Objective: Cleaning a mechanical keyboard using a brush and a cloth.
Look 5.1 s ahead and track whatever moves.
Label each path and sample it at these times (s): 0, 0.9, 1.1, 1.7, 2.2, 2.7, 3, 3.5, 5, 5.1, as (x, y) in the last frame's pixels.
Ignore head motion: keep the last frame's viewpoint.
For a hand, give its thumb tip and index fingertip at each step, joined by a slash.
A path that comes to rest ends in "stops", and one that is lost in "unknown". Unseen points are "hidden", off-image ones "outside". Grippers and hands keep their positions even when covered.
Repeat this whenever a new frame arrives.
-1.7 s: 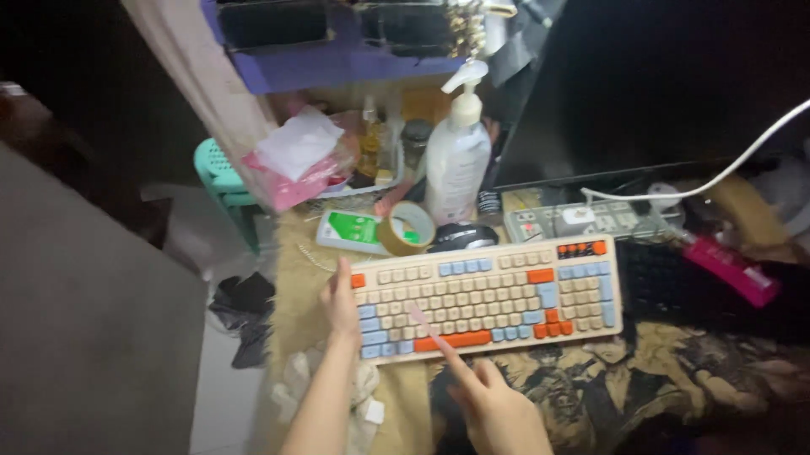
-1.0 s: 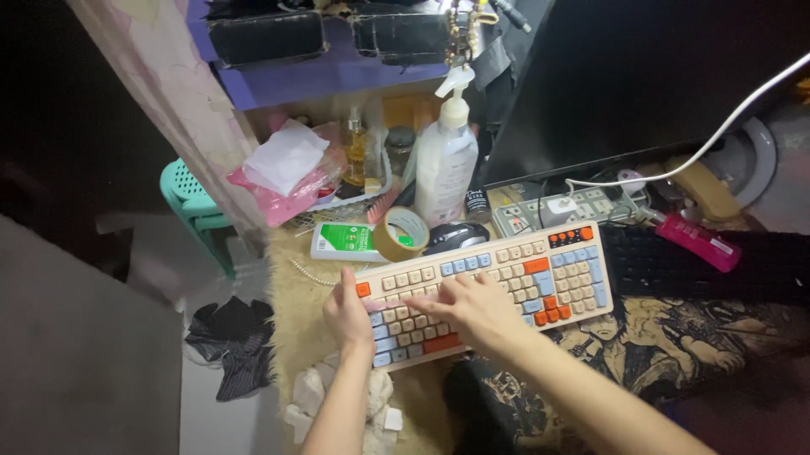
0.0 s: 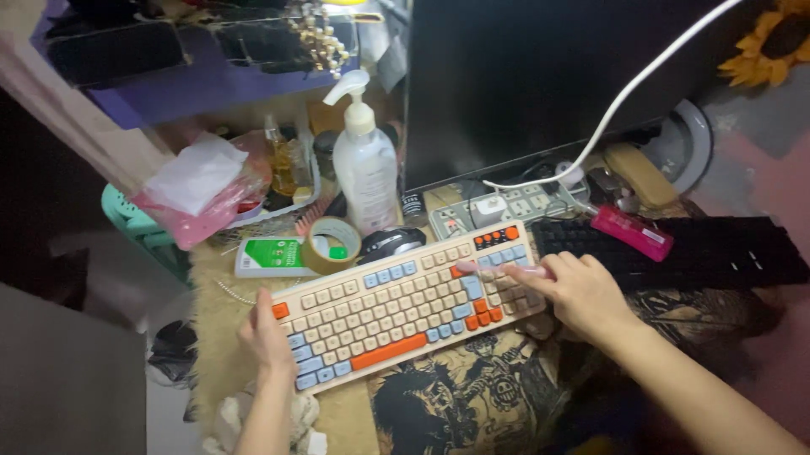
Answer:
pink toothbrush: (500, 270) (495, 295) (493, 302) (347, 349) (318, 331) (410, 305) (463, 293) (524, 293) (501, 349) (502, 339)
left hand: (260, 293)/(280, 303) (265, 286)/(285, 296) (267, 286)/(287, 295) (269, 286)/(291, 288) (272, 288)/(291, 289) (276, 287)/(296, 294) stops
right hand: (554, 284)/(504, 265) (509, 332)/(500, 289) (503, 344)/(499, 300) (392, 367)/(355, 345) (365, 342)/(316, 325) (461, 321)/(407, 300) (515, 304)/(462, 284) (572, 318)/(530, 291) (512, 390)/(502, 346) (510, 376)/(506, 335)

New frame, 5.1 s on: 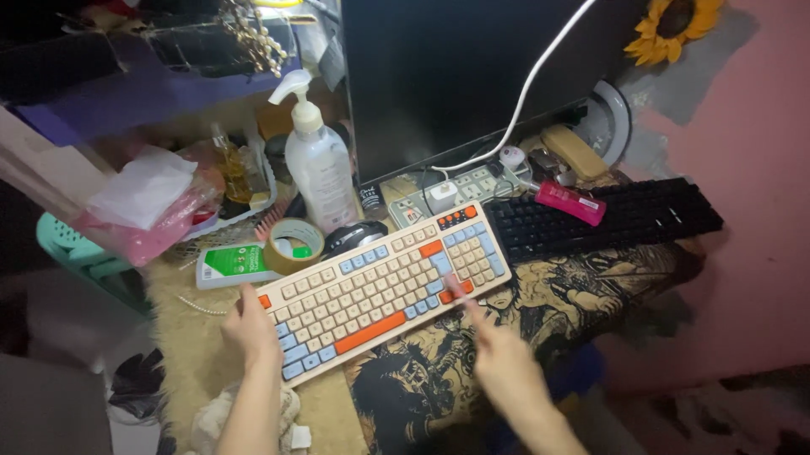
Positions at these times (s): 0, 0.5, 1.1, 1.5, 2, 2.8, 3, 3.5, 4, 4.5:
pink toothbrush: (468, 306) (452, 333) (509, 312) (470, 323) (442, 350) (485, 319) (484, 332) (493, 328) (514, 324) (498, 298)
right hand: (479, 338)/(471, 302) (457, 372)/(457, 326) (501, 334)/(518, 305) (451, 350)/(468, 323) (437, 390)/(443, 347) (502, 362)/(487, 312) (499, 366)/(484, 324) (509, 360)/(496, 318) (531, 363)/(509, 318) (531, 326)/(493, 292)

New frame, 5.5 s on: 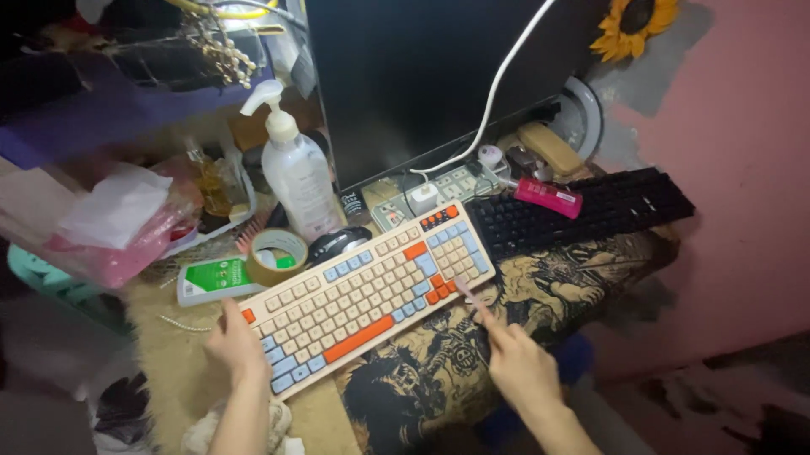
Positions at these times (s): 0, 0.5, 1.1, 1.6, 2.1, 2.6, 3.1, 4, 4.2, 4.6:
pink toothbrush: (481, 308) (484, 322) (461, 336) (452, 338) (372, 393) (354, 377) (307, 384) (446, 304) (450, 304) (438, 324)
right hand: (498, 344)/(488, 309) (498, 353)/(486, 319) (470, 366)/(466, 330) (451, 369)/(459, 333) (403, 430)/(384, 389) (395, 398)/(350, 381) (363, 399)/(303, 381) (494, 313)/(436, 298) (493, 316)/(445, 300) (463, 367)/(438, 312)

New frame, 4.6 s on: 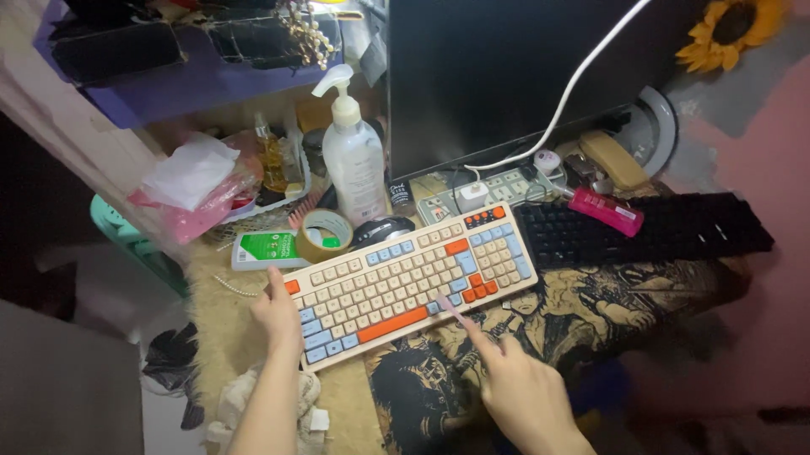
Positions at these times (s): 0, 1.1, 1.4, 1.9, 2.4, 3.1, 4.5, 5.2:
pink toothbrush: (466, 325) (440, 317) (443, 325) (434, 323) (459, 296) (364, 344) (499, 306) (505, 315)
right hand: (486, 372)/(467, 313) (463, 360)/(442, 311) (464, 366)/(444, 317) (457, 360)/(428, 312) (502, 308)/(457, 292) (406, 359)/(359, 335) (540, 341)/(501, 301) (520, 347)/(498, 301)

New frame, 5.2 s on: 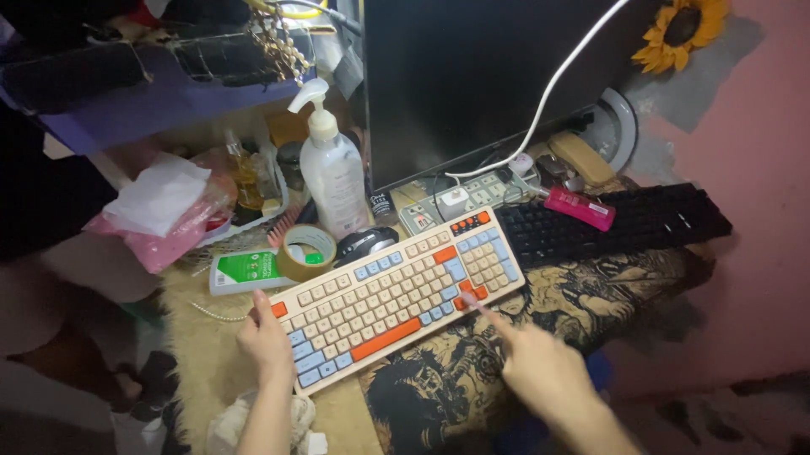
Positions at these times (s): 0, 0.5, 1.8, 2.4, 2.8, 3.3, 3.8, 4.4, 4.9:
pink toothbrush: (494, 320) (487, 312) (464, 338) (469, 341) (475, 349) (462, 361) (435, 366) (444, 391) (370, 387)
left hand: (256, 294)/(274, 301) (258, 289)/(276, 300) (256, 291)/(278, 301) (260, 290)/(278, 302) (259, 289)/(279, 302) (261, 289)/(282, 301) (406, 302)/(392, 317) (416, 327)/(407, 345) (311, 348)/(314, 350)
right hand: (511, 350)/(486, 306) (501, 341)/(488, 307) (475, 375)/(465, 334) (476, 377)/(471, 337) (472, 377)/(476, 346) (467, 373)/(458, 345) (437, 379)/(432, 346) (456, 406)/(437, 374) (381, 414)/(368, 381)

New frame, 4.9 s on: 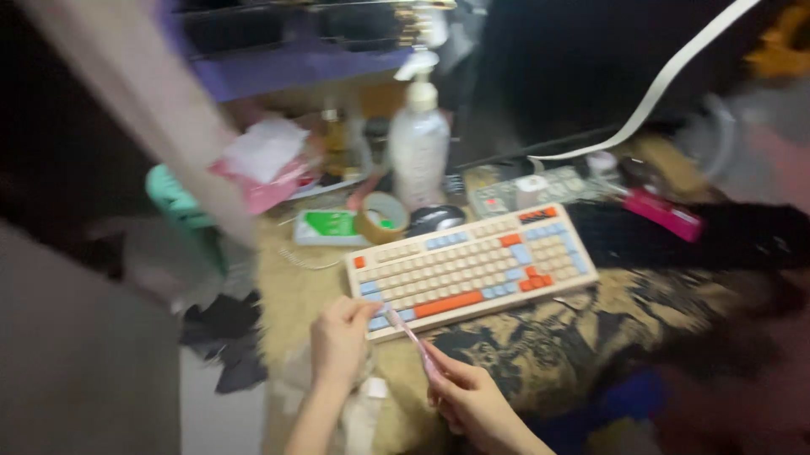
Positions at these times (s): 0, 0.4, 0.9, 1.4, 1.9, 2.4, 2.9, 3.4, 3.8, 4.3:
pink toothbrush: (420, 350) (284, 369) (267, 336) (228, 354) (266, 359) (250, 339) (249, 381) (303, 362) (398, 310) (391, 319)
off-white cloth: (348, 404) (348, 404) (341, 390) (263, 353) (268, 352) (267, 366) (280, 352) (306, 374) (323, 392) (323, 392)
left hand: (372, 305)/(372, 308) (207, 360)/(192, 343) (263, 392)/(265, 386) (191, 382)/(201, 362) (194, 382)/(204, 366) (180, 382)/(194, 358) (217, 354)/(219, 345) (248, 325)/(253, 321) (310, 287)/(308, 283) (344, 270)/(360, 272)
right hand: (429, 375)/(418, 345) (293, 393)/(283, 359) (274, 362)/(262, 324) (268, 370)/(241, 357) (290, 366)/(266, 362) (281, 364)/(247, 333) (258, 408)/(246, 380) (314, 370)/(295, 354) (412, 348)/(398, 305) (405, 365)/(393, 317)

